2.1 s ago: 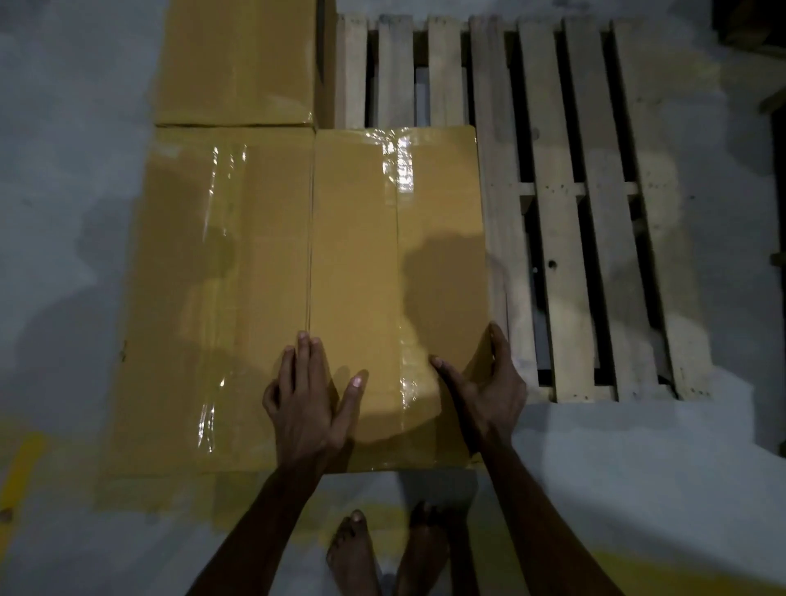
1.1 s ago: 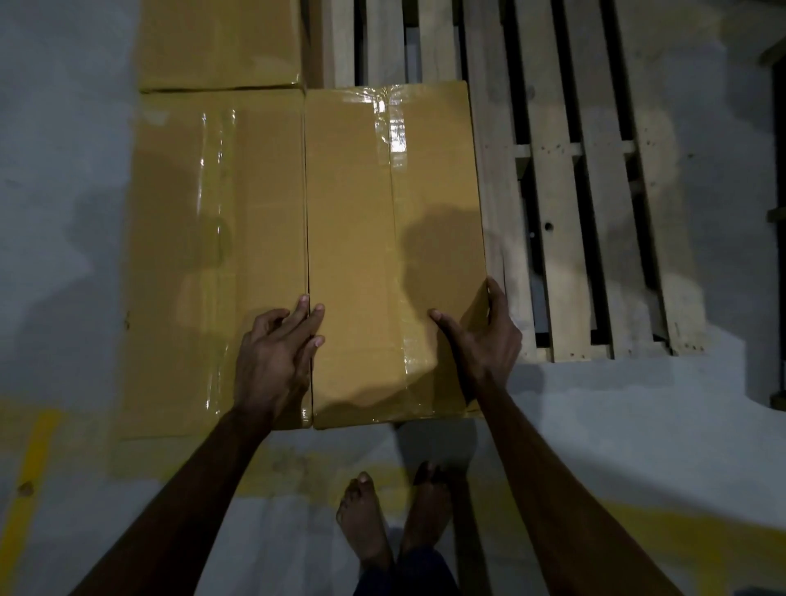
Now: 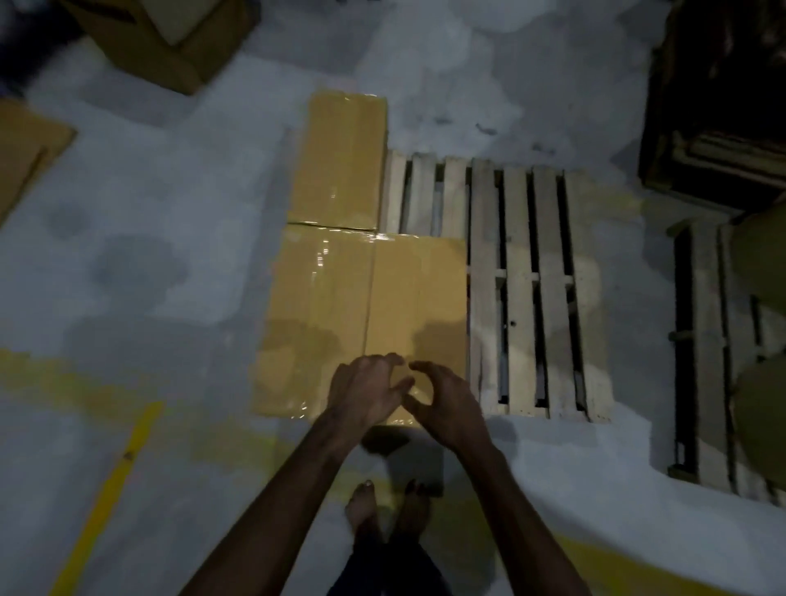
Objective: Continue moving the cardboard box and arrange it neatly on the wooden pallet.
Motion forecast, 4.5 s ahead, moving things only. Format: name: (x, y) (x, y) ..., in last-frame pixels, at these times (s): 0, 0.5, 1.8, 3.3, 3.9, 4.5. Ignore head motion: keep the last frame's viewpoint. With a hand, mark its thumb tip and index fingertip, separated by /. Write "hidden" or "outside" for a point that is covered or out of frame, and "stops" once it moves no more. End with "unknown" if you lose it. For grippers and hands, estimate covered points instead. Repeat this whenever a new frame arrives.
left hand: (412, 369)/(403, 350) outside/(251, 544) unknown
right hand: (399, 391)/(410, 360) outside/(297, 500) unknown

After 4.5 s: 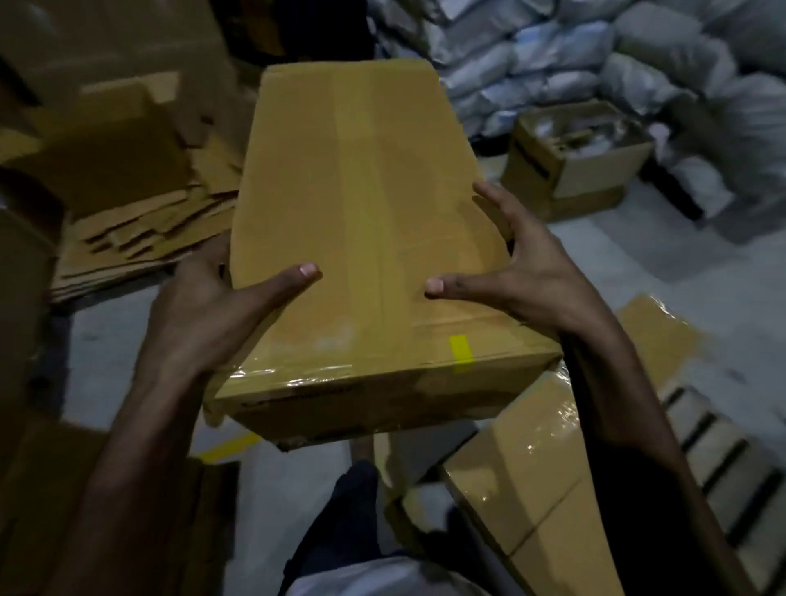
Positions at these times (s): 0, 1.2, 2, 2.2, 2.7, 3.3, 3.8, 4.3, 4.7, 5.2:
cardboard box with yellow sticker: (366, 227) (639, 39) outside outside outside outside outside outside (748, 407) (721, 414)
left hand: (310, 258)/(266, 225) (603, 46)/(594, 48) outside outside outside outside outside outside outside (762, 399)/(776, 438)
right hand: (430, 288)/(474, 175) (631, 65)/(688, 59) outside outside outside outside outside outside/(760, 357) (747, 375)/(712, 362) (743, 382)/(710, 376)

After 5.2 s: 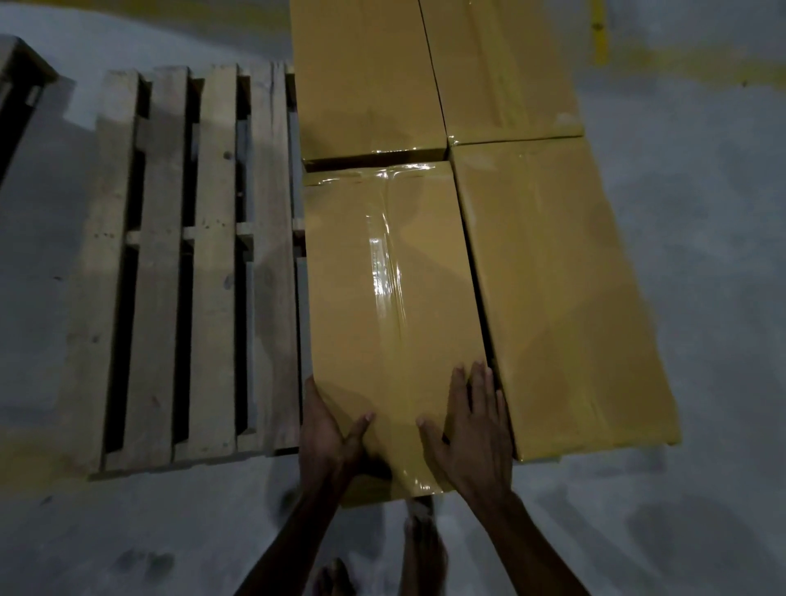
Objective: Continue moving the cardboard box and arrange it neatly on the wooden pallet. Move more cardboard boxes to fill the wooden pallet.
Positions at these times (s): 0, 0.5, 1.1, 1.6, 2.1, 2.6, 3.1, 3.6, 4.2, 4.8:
cardboard box with yellow sticker: (393, 326) (393, 327) (394, 316) (394, 312) (386, 301) (386, 301) (386, 301) (386, 301) hidden hidden
left hand: (376, 410)/(311, 375) (373, 409)/(322, 364) (375, 395)/(324, 348) (369, 393)/(326, 349) (554, 426)/(432, 239) unknown
right hand: (421, 414)/(461, 366) (460, 501)/(446, 405) (473, 492)/(448, 393) (448, 467)/(449, 375) (550, 370)/(555, 273) unknown

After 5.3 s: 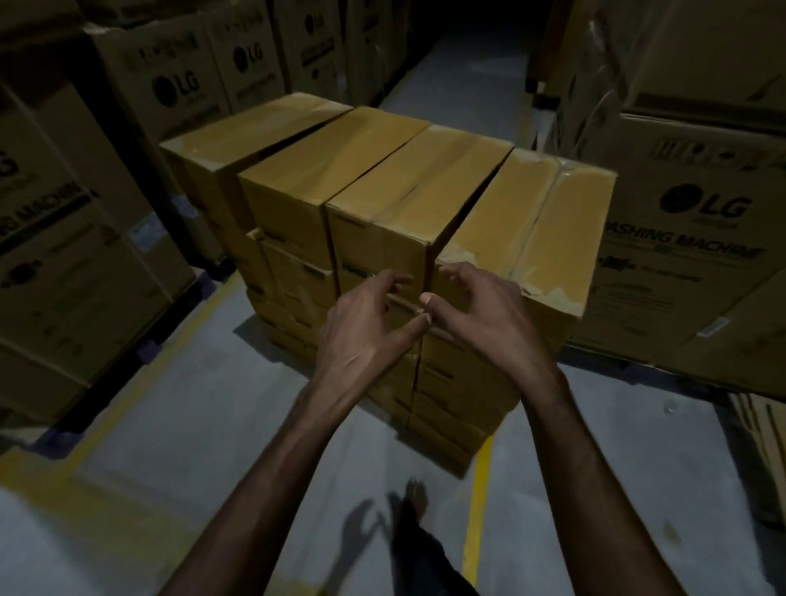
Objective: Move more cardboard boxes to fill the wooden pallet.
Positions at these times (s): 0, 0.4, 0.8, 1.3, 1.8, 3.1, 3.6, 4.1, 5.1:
cardboard box with torn corners: (534, 230) (534, 230) (525, 222) (533, 231) (542, 231) (702, 542) outside outside outside
left hand: (435, 310)/(413, 270) (451, 226)/(439, 210) (486, 232)/(469, 211) (490, 213)/(469, 224) (515, 216)/(480, 236) outside outside outside outside
right hand: (424, 292)/(440, 262) (465, 214)/(484, 202) (536, 251)/(582, 241) (554, 253)/(569, 259) (582, 243)/(587, 255) outside outside outside outside

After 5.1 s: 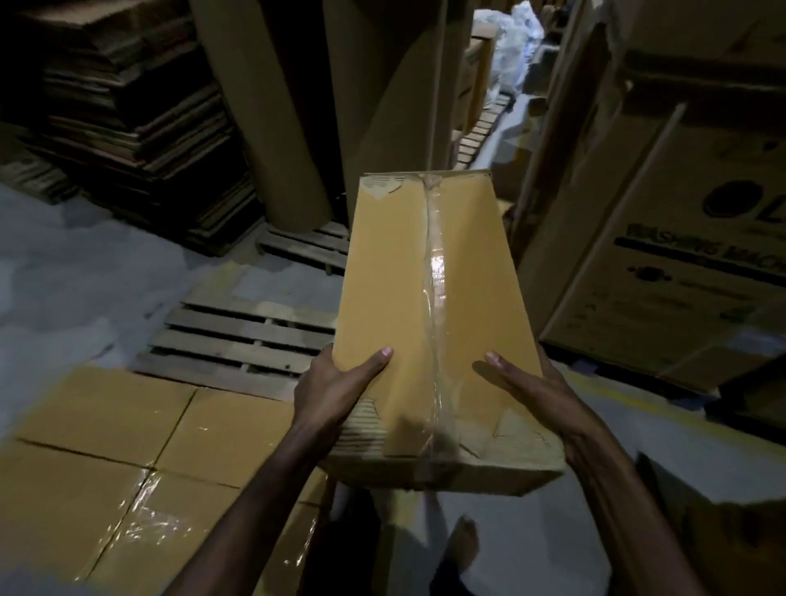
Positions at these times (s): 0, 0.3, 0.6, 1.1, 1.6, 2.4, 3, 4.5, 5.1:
cardboard box with torn corners: (436, 320) (418, 238) (367, 219) (294, 243) (287, 306) (300, 357) (297, 362) (292, 365) (293, 368)
left hand: (389, 349)/(357, 344) (397, 260)/(366, 276) (354, 232)/(329, 263) (278, 246)/(263, 287) (292, 325)/(288, 348) (311, 370)/(306, 398) (310, 382)/(296, 398) (354, 412)/(319, 405) (347, 410)/(323, 405)
right hand: (484, 354)/(504, 327) (473, 245)/(472, 232) (412, 204)/(409, 198) (326, 228)/(319, 222) (318, 289)/(310, 285) (329, 346)/(318, 332) (325, 349)/(314, 335) (356, 364)/(329, 347) (362, 359)/(335, 351)

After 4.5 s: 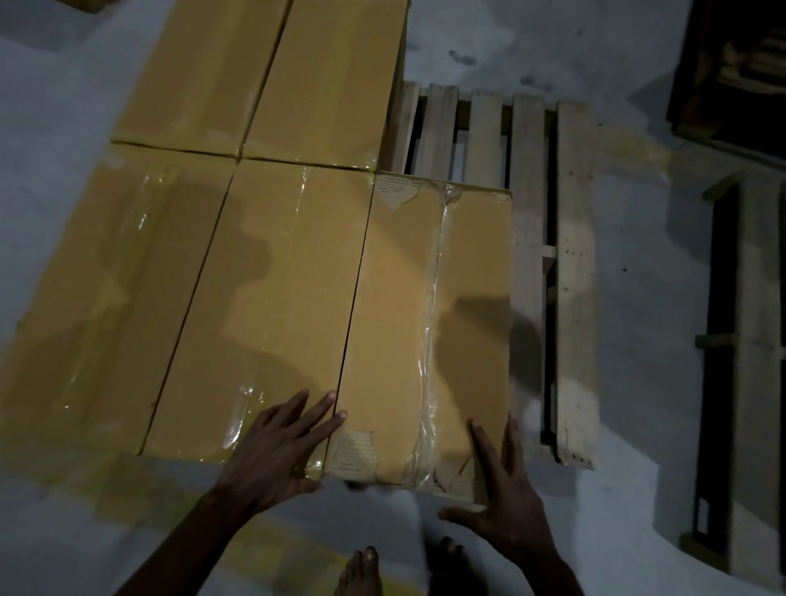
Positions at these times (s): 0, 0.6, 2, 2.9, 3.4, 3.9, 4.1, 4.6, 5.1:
left hand: (319, 507)/(339, 412) (323, 489)/(341, 421) unknown
right hand: (437, 507)/(479, 417) (468, 505)/(474, 434) unknown

